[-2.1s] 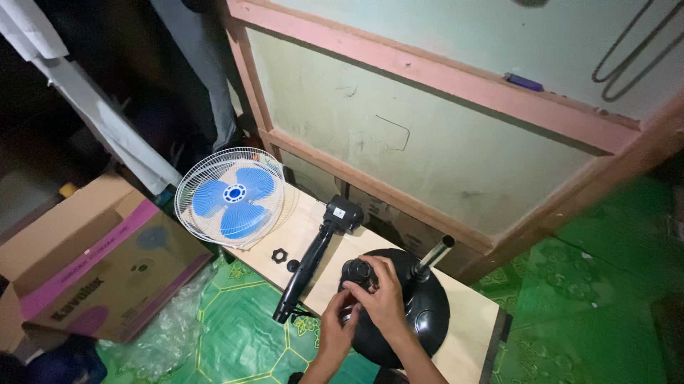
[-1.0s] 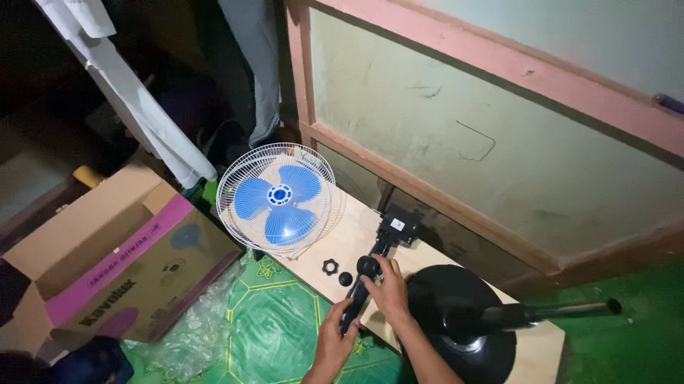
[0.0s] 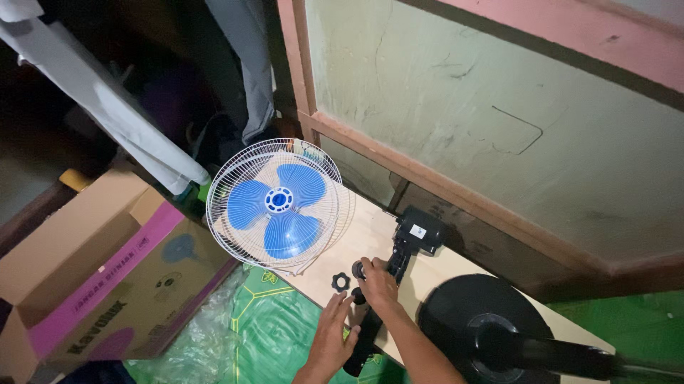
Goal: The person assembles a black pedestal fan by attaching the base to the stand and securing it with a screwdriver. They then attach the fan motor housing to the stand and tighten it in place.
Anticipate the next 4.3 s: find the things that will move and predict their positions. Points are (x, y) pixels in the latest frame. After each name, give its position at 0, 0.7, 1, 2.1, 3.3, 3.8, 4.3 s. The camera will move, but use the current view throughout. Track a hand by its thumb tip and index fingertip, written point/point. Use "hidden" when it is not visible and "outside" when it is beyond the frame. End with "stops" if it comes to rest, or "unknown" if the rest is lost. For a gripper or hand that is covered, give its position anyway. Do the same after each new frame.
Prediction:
black plastic locking collar: (360, 270) (368, 274) (372, 273) (371, 278) (355, 286) stops
red-handled screwdriver: hidden hidden hidden hidden (382, 330) (403, 312) (421, 310)
left hand: (356, 330)/(350, 298) (359, 333)/(350, 296) (359, 337)/(352, 299) (355, 340)/(347, 307) (364, 330)/(361, 302) (384, 324)/(381, 295) (401, 310)/(396, 284)
right hand: (360, 281)/(364, 260) (371, 282)/(371, 270) (377, 277)/(375, 270) (357, 291)/(365, 277) (385, 306)/(379, 299) (395, 301)/(391, 301) (412, 300)/(408, 304)

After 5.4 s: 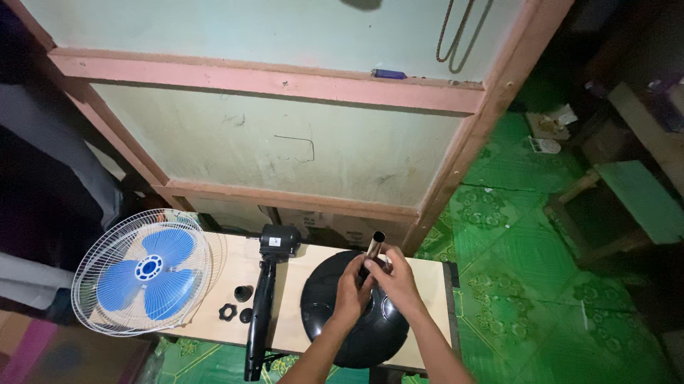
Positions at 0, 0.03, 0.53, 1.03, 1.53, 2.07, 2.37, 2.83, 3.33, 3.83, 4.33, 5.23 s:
red-handled screwdriver: hidden hidden hidden hidden (396, 243) (395, 244) (397, 245) (397, 242) (395, 243) (402, 237) (409, 229) (408, 232)
right hand: (368, 263)/(372, 251) (367, 262)/(371, 253) (369, 257)/(371, 252) (371, 253)/(372, 248) (375, 237)/(378, 233) (376, 241)/(378, 226) (377, 241)/(380, 232) (375, 236)/(390, 241) (373, 238)/(380, 231) (381, 236)/(387, 233) (389, 221)/(395, 209) (390, 225)/(392, 210)

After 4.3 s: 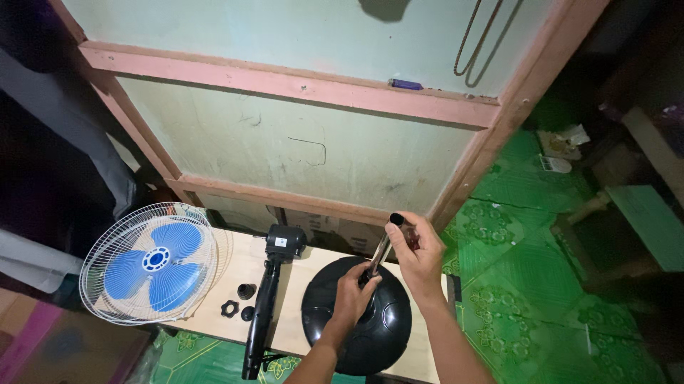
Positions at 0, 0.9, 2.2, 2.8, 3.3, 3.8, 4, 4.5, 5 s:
round black fan base with stand pole: (361, 308) (360, 310) (360, 310) (364, 310) (368, 310) (370, 309) (370, 307) (365, 303) (375, 301)
red-handled screwdriver: (410, 236) (409, 238) (387, 269) (388, 272) hidden hidden hidden (405, 299) (420, 309)
right hand: (391, 227)/(396, 216) (391, 231)/(393, 216) (371, 266)/(376, 258) (373, 270)/(377, 259) (377, 273)/(377, 258) (376, 277)/(377, 258) (379, 279)/(381, 258) (397, 295)/(397, 282) (422, 305)/(420, 292)

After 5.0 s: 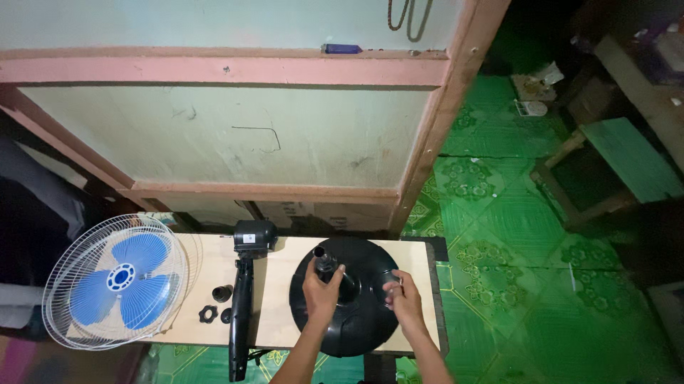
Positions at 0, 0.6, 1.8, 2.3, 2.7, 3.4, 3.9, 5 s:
round black fan base with stand pole: (343, 291) (360, 289) (368, 274) (365, 276) (346, 281) (359, 288) (366, 292) (368, 280)
red-handled screwdriver: (393, 289) (432, 277) (435, 271) (403, 280) (372, 284) (372, 279) (364, 272) (397, 282)
left hand: (342, 269)/(325, 257) (317, 266)/(309, 263) (263, 283)/(272, 280) (282, 287)/(293, 284) (314, 297)/(311, 289) (361, 335)/(348, 294) (335, 314)/(338, 288) (301, 282)/(310, 277)
right hand: (394, 285)/(392, 272) (419, 275)/(432, 270) (410, 271)/(419, 271) (381, 277)/(389, 280) (354, 277)/(363, 284) (360, 268)/(367, 278) (352, 261)/(359, 270) (390, 284)/(390, 267)

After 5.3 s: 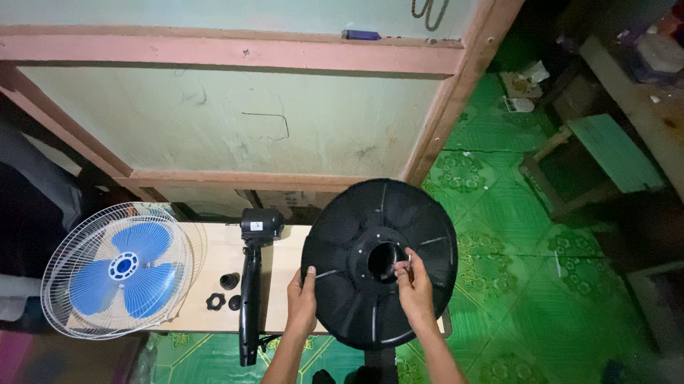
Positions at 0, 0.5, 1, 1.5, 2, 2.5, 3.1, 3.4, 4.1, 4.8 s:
round black fan base with stand pole: (379, 262) (366, 253) stops
red-handled screwdriver: (406, 267) (406, 264) (398, 260) (394, 259) (389, 255) (384, 251) (380, 248) (378, 247) (382, 244) (384, 243)
left hand: (311, 269)/(320, 265) (292, 271)/(301, 265) (289, 276)/(299, 276) (289, 278)/(298, 275) (290, 280)/(300, 279) (285, 281)/(295, 279) (287, 282)/(294, 277) (289, 283)/(295, 277) (290, 275)/(277, 265) (334, 280)/(326, 244)
right hand: (400, 271)/(407, 250) (399, 265)/(407, 241) (389, 262)/(394, 243) (385, 263)/(391, 244) (376, 256)/(388, 239) (376, 250)/(382, 237) (375, 246)/(379, 236) (375, 246)/(377, 237) (377, 245)/(380, 235) (378, 240)/(381, 231)

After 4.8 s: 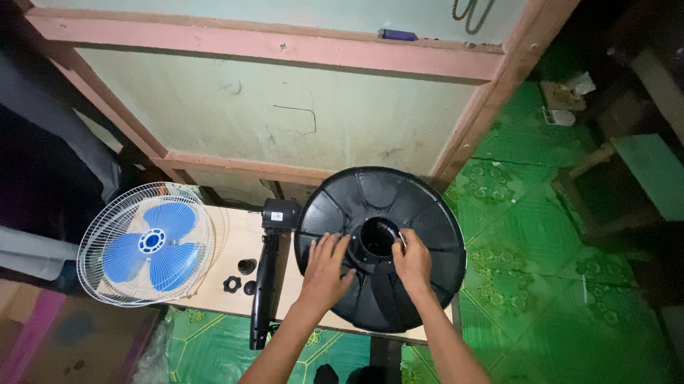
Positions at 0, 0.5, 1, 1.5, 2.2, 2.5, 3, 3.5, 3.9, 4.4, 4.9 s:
red-handled screwdriver: (403, 241) (402, 240) (407, 250) (402, 256) (385, 252) (385, 253) (384, 252) (384, 257) (389, 255) (388, 252) (383, 252)
left hand: (351, 272)/(346, 236) (360, 259)/(368, 241) (362, 257)/(367, 244) (364, 257)/(367, 243) (361, 255)/(361, 243) (361, 254)/(360, 243) (360, 263)/(361, 241) (363, 261)/(361, 243) (360, 257)/(362, 242) stops
right hand: (398, 238)/(401, 229) (397, 239)/(400, 229) (402, 257)/(405, 236) (394, 260)/(397, 248) (383, 259)/(388, 244) (381, 259)/(385, 244) (381, 258)/(387, 243) (379, 260)/(384, 248) (384, 259)/(389, 247) (384, 258)/(388, 243) (379, 258)/(382, 242)

